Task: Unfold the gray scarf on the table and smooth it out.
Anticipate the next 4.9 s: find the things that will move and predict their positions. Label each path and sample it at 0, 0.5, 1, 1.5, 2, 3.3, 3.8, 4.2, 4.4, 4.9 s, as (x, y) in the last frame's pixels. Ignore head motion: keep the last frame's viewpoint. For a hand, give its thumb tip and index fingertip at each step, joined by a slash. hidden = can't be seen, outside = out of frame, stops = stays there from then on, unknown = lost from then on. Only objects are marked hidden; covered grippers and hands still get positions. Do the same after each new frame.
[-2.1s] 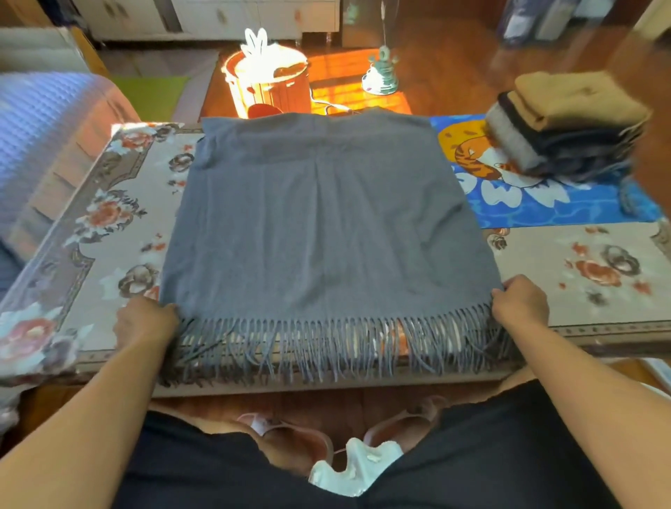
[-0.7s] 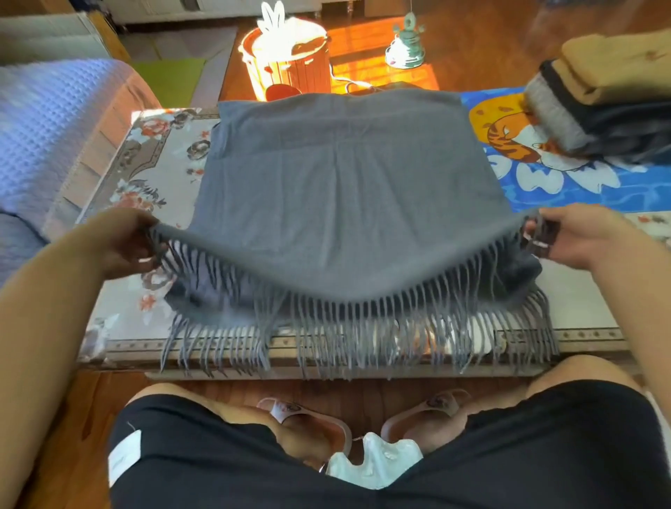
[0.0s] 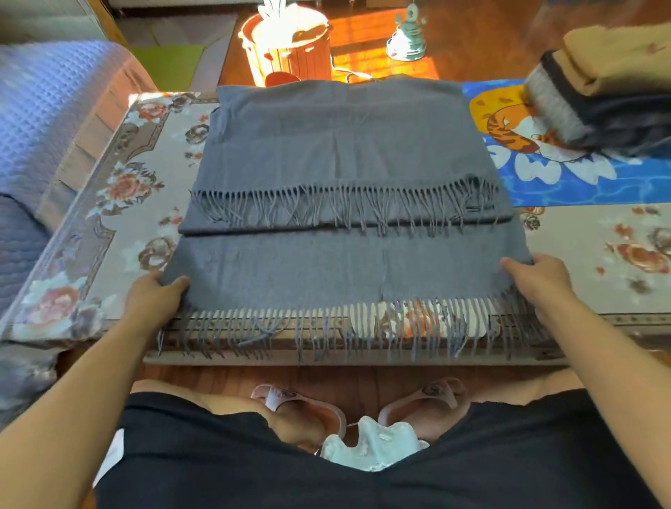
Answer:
gray fringed scarf: (348, 199) (348, 210) (348, 214) (348, 214) (348, 214) (342, 214) (345, 210) stops
left hand: (185, 278)/(176, 287) (163, 314)/(154, 331) (183, 337)/(163, 312) (234, 369)/(235, 328) (177, 291)/(161, 314) (214, 170)/(191, 172) (206, 152)/(198, 157) (261, 173)/(246, 149) (301, 286)/(290, 258) (295, 347)/(271, 307)
right hand: (501, 257)/(510, 269) (538, 304)/(543, 312) (467, 322)/(473, 300) (414, 374)/(389, 377) (399, 283)/(391, 276) (454, 162)/(474, 159) (468, 142)/(481, 138) (416, 150)/(430, 127) (373, 237)/(376, 224) (366, 320)/(373, 283)

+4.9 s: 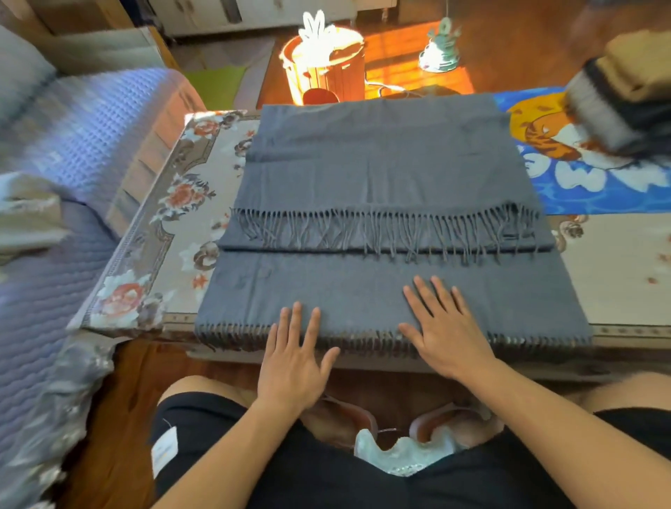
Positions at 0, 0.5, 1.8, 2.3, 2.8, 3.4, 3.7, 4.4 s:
left hand: (335, 345)/(312, 306) (314, 301)/(304, 297) (251, 268)/(252, 277) (235, 292)/(204, 292) (222, 256)/(215, 269) (215, 278)/(225, 280) (255, 280)/(260, 274) (248, 304)/(257, 319)
right hand: (403, 321)/(410, 287) (449, 263)/(450, 263) (604, 262)/(616, 244) (538, 289)/(571, 303) (551, 282)/(561, 296) (538, 296)/(528, 293) (522, 283)/(513, 271) (480, 330)/(465, 336)

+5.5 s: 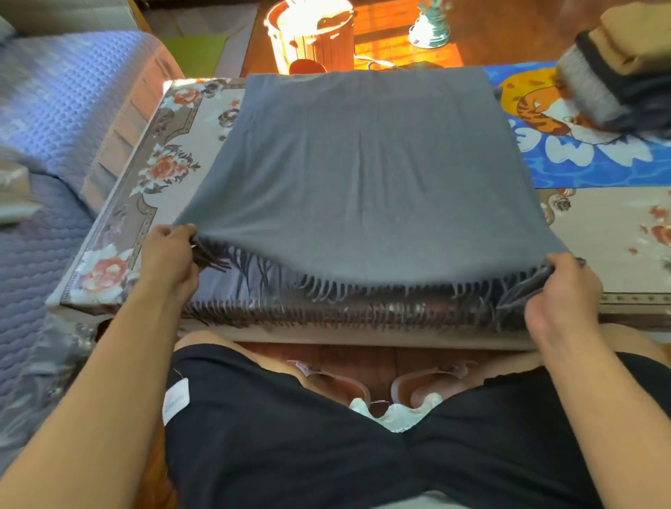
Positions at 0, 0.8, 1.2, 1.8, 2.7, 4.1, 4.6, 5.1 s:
left hand: (193, 227)/(188, 228) (134, 225)/(113, 216) (204, 288)/(203, 287) (213, 274)/(206, 282) (197, 267)/(192, 274) (172, 255)/(165, 266) (191, 257)/(187, 273) (198, 276)/(189, 297)
right hand: (544, 258)/(548, 247) (603, 252)/(621, 236) (540, 313)/(541, 300) (530, 267)/(522, 276) (562, 253)/(558, 261) (565, 253)/(547, 254) (553, 250)/(559, 262) (569, 249)/(578, 266)

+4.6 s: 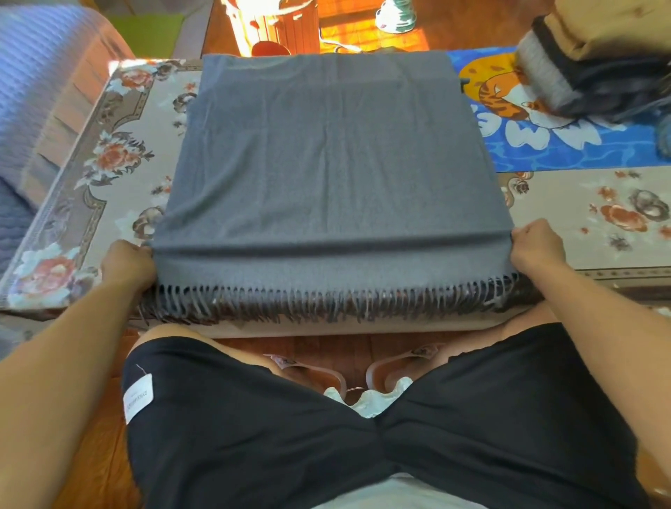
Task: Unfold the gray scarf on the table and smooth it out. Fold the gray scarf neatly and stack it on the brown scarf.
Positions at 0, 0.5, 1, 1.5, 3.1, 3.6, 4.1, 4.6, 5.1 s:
gray fringed scarf: (335, 176) (334, 177) (341, 178) (328, 180) (329, 81) (333, 180) (331, 187) (324, 184) (324, 184)
left hand: (147, 253)/(143, 271) (155, 273)/(147, 295) (141, 283)/(140, 291) (167, 277)/(145, 291) (18, 97)/(40, 98) (123, 307)/(131, 299) (137, 334)/(125, 342) (298, 266)/(284, 240) (301, 212)/(288, 217)
right hand: (513, 232)/(519, 243) (526, 230)/(536, 246) (520, 262)/(525, 266) (527, 254)/(531, 267) (639, 65)/(622, 58) (552, 265)/(546, 261) (531, 313)/(537, 309) (416, 259)/(423, 236) (332, 195)/(332, 174)

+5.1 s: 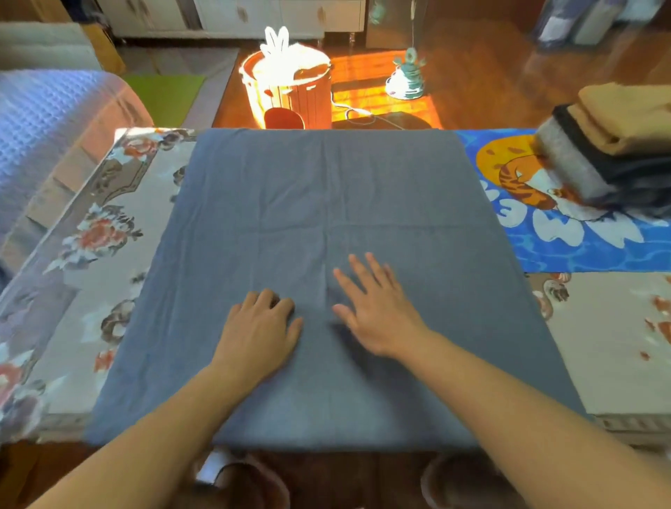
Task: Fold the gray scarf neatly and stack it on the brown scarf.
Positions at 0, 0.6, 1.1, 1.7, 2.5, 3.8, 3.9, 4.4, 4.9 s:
gray fringed scarf: (333, 268) (333, 268) (322, 261) (326, 252) (344, 234) (366, 222) (369, 217) (394, 211) (392, 194)
left hand: (301, 322)/(286, 320) (344, 198)/(333, 183) (342, 201)/(332, 186) (343, 201)/(333, 184) (372, 187)/(364, 170) (432, 258)/(421, 233) (445, 249)/(446, 232) (515, 230)/(514, 234) (491, 213)/(498, 200)
right hand: (338, 306)/(340, 270) (465, 196)/(479, 190) (449, 167)/(464, 170) (452, 146)/(457, 146) (468, 172)/(474, 183) (598, 379)/(605, 387) (603, 379)/(607, 384) (607, 387)/(602, 385) (597, 333)/(600, 332)

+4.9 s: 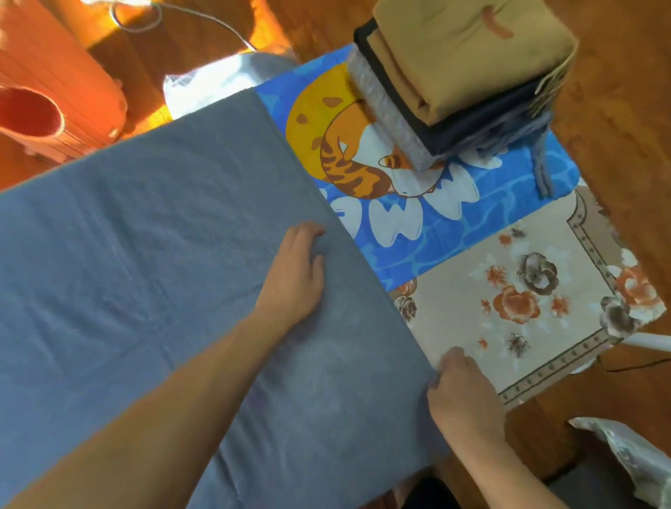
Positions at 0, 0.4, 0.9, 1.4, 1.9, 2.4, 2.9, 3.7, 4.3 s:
gray fringed scarf: (178, 315) (176, 319) (163, 319) (161, 322) (165, 317) (169, 294) (175, 291) (179, 307) (178, 364)
left hand: (314, 260)/(319, 234) (274, 291)/(242, 253) (273, 294)/(243, 254) (273, 294)/(242, 253) (257, 279)/(236, 244) (229, 247)/(208, 217) (228, 249)/(208, 220) (227, 245)/(206, 213) (322, 482)/(314, 425)
right hand: (438, 368)/(440, 369) (319, 209)/(336, 200) (314, 199)/(323, 201) (302, 188)/(311, 184) (321, 165)/(326, 170) (269, 130)/(287, 121) (257, 69)/(256, 61) (380, 287)/(393, 300) (443, 380)/(449, 391)

